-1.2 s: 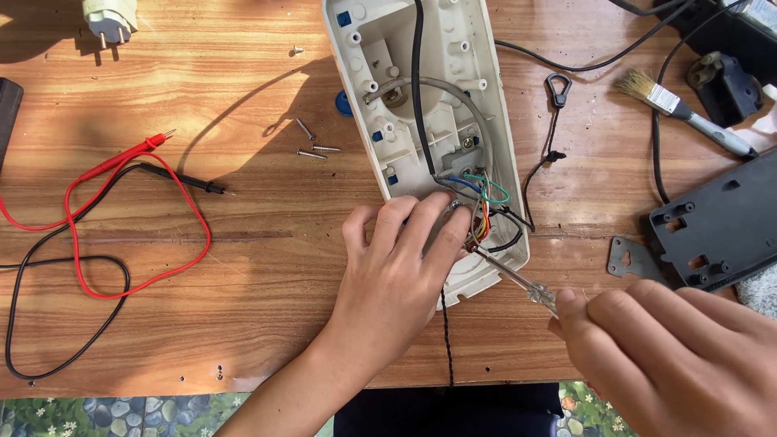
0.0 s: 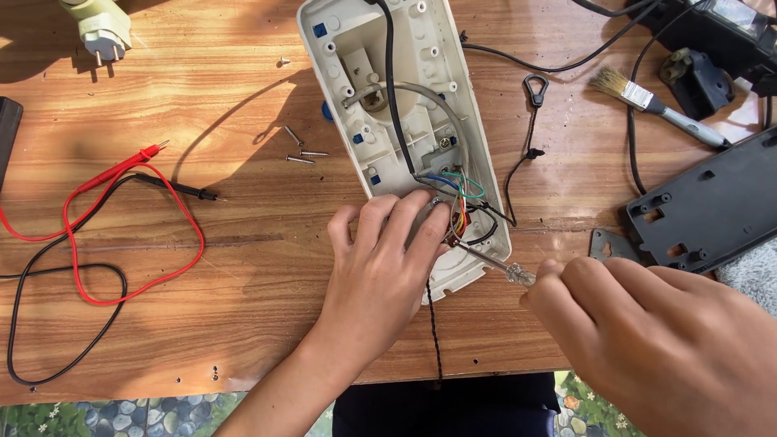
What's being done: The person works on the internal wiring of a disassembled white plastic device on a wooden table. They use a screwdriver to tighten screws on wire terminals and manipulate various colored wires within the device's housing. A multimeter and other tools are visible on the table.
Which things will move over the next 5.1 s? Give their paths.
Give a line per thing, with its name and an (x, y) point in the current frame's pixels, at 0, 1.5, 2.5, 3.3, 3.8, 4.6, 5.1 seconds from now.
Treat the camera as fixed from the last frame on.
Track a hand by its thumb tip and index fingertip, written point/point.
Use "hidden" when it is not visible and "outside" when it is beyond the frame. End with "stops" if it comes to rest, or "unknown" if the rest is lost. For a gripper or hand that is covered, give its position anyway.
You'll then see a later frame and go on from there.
clear-handled tester screwdriver: (518, 274) (512, 270) (510, 279) (517, 273) (507, 274) (598, 222) (551, 203)
left hand: (443, 239)/(442, 208) (446, 236)/(443, 209) (448, 239)/(448, 210) (444, 235)/(442, 211) (444, 239)/(442, 212) (421, 334)/(406, 300) (371, 351)/(377, 364)
right hand: (546, 294)/(567, 294) (571, 308)/(539, 290) (535, 322)/(539, 303) (526, 313)/(545, 297) (556, 336)/(532, 316) (610, 271)/(640, 232) (621, 292)/(620, 299)

